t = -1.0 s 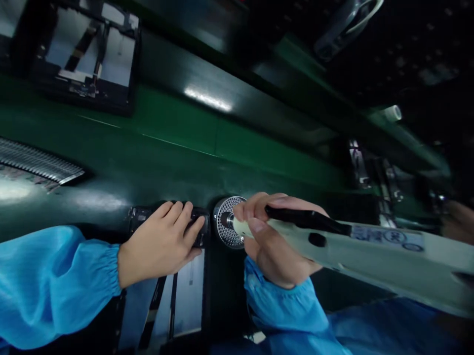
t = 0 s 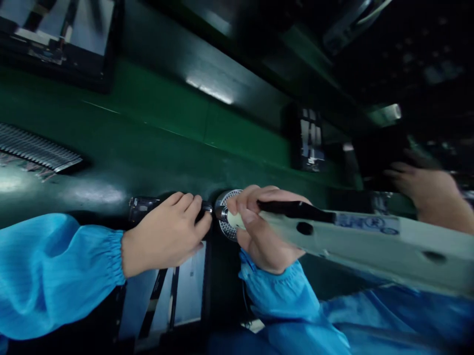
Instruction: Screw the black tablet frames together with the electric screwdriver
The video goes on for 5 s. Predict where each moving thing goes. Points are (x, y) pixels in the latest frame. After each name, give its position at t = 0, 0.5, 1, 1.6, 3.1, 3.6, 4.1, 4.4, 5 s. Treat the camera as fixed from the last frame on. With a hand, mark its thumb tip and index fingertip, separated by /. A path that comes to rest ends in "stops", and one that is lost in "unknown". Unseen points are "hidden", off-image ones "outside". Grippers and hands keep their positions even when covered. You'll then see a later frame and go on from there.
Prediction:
white electric screwdriver: (348, 240) (378, 276) (361, 272) (331, 266) hidden (366, 204) (439, 287) (376, 273) (354, 266)
black tablet frame: (166, 276) (185, 272) (186, 272) (163, 274) (105, 19) (84, 3) stops
black tablet frame: (63, 32) (63, 32) (63, 32) (63, 32) (63, 32) hidden (146, 222) (175, 245) (166, 245)
left hand: (201, 238)/(206, 214) (200, 231)/(206, 209) (197, 231)/(202, 205) (198, 234)/(199, 202) (111, 96)/(114, 67) outside (157, 295)/(198, 280) (172, 278)/(175, 258) (81, 167)/(64, 146)
right hand: (249, 214)/(272, 205) (283, 239)/(309, 233) (279, 236)/(303, 232) (231, 226)/(252, 217) unknown

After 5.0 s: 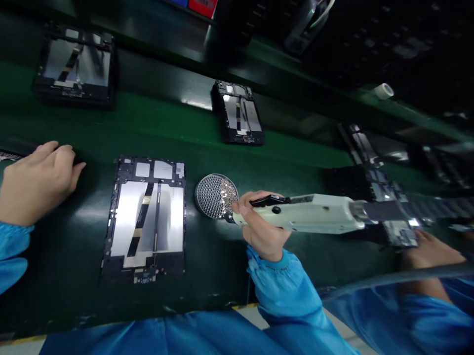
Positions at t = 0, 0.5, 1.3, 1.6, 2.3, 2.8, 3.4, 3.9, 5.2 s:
white electric screwdriver: (300, 214) (300, 214) (332, 171) (322, 171) (317, 173) (296, 173) (308, 174) (218, 167) (206, 167)
black tablet frame: (148, 220) (148, 220) (149, 224) (148, 224) (150, 224) (145, 227) (154, 248) (157, 260) (155, 259)
right hand: (239, 204)/(251, 201) (238, 204)/(251, 199) (261, 170)/(285, 145) (257, 170)/(279, 147) (252, 173)/(277, 147) (253, 164)/(278, 139) (234, 168)/(251, 147) (192, 171)/(202, 151) (182, 174)/(188, 156)

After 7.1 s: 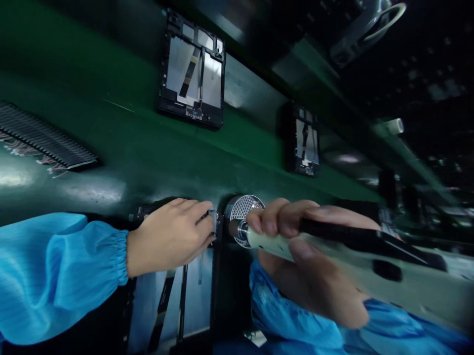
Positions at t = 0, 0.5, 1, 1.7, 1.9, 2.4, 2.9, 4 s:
white electric screwdriver: hidden hidden (349, 233) (414, 288) (402, 284) (438, 311) hidden hidden
left hand: (212, 234)/(210, 222) (213, 242)/(212, 220) (210, 243)/(210, 220) (205, 248)/(209, 223) (204, 246)/(208, 224) (206, 247)/(207, 214) (209, 249)/(207, 212) unknown
right hand: (286, 240)/(321, 217) (268, 217)/(292, 202) (257, 211)/(273, 205) (302, 250)/(324, 242) (299, 250)/(321, 242) (319, 262)/(349, 253) (250, 246)/(270, 236) unknown

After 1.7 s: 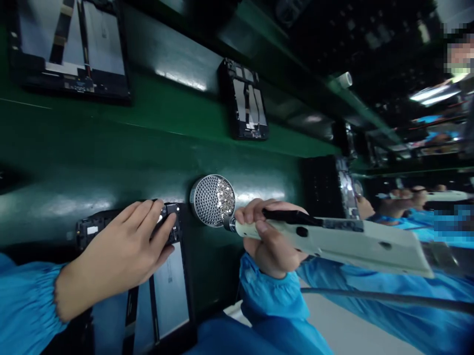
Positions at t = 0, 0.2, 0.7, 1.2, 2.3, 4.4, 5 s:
white electric screwdriver: (330, 240) (322, 239) (341, 264) hidden hidden hidden (387, 173)
black tablet frame: (139, 284) (138, 285) (139, 288) (147, 290) hidden (276, 191) (274, 199)
left hand: (170, 244)/(173, 217) (169, 243)/(172, 218) (171, 243)/(169, 208) (174, 243)/(169, 207) unknown
right hand: (254, 222)/(268, 210) (252, 223)/(266, 211) (264, 232)/(285, 217) (183, 238)/(179, 228) unknown

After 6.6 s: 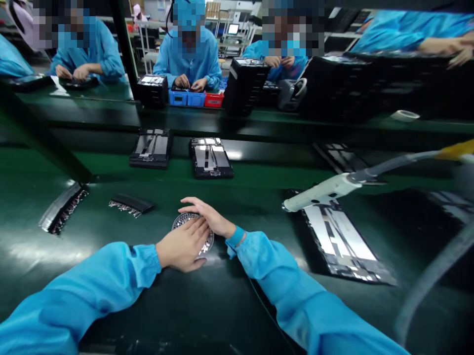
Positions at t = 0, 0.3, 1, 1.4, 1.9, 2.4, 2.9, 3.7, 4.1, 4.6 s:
round perforated screw tray: (193, 233) (195, 239) (188, 240) (191, 244) (192, 242) (181, 237) (179, 237) (185, 250) (185, 249) (184, 243)
left hand: (207, 260)/(211, 231) (200, 261)/(203, 227) (209, 261)/(207, 232) (202, 259)/(197, 228) (198, 246)/(198, 230) (196, 259)/(192, 226) (200, 257)/(197, 227) (202, 271)/(198, 237) (205, 271)/(204, 242) (204, 258)/(198, 228)
right hand: (193, 202)/(181, 202) (197, 204)/(184, 206) (186, 209)/(179, 217) (190, 217)/(184, 217) (196, 222)/(188, 218) (190, 212)/(180, 211) (185, 211)/(175, 213) (159, 217)/(161, 212) (180, 221)/(178, 228) (167, 212)/(163, 222)

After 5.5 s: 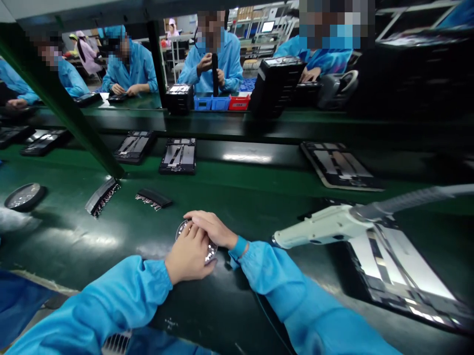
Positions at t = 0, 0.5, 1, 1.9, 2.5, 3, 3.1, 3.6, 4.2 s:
round perforated screw tray: (196, 242) (196, 233) (200, 237) (199, 235) (205, 246) (202, 246) (203, 242) (203, 236) (203, 237)
left hand: (211, 259)/(208, 231) (206, 256)/(205, 225) (208, 260)/(205, 228) (218, 259)/(214, 232) (215, 269)/(209, 235) (208, 266)/(216, 238) (212, 260)/(217, 235) (209, 254)/(215, 229) (210, 256)/(218, 234)
right hand: (193, 216)/(187, 219) (197, 211)/(189, 217) (208, 207)/(196, 217) (208, 215)/(198, 218) (216, 215)/(204, 219) (206, 220)/(197, 225) (202, 218)/(193, 223) (208, 216)/(202, 222) (206, 219)/(201, 216)

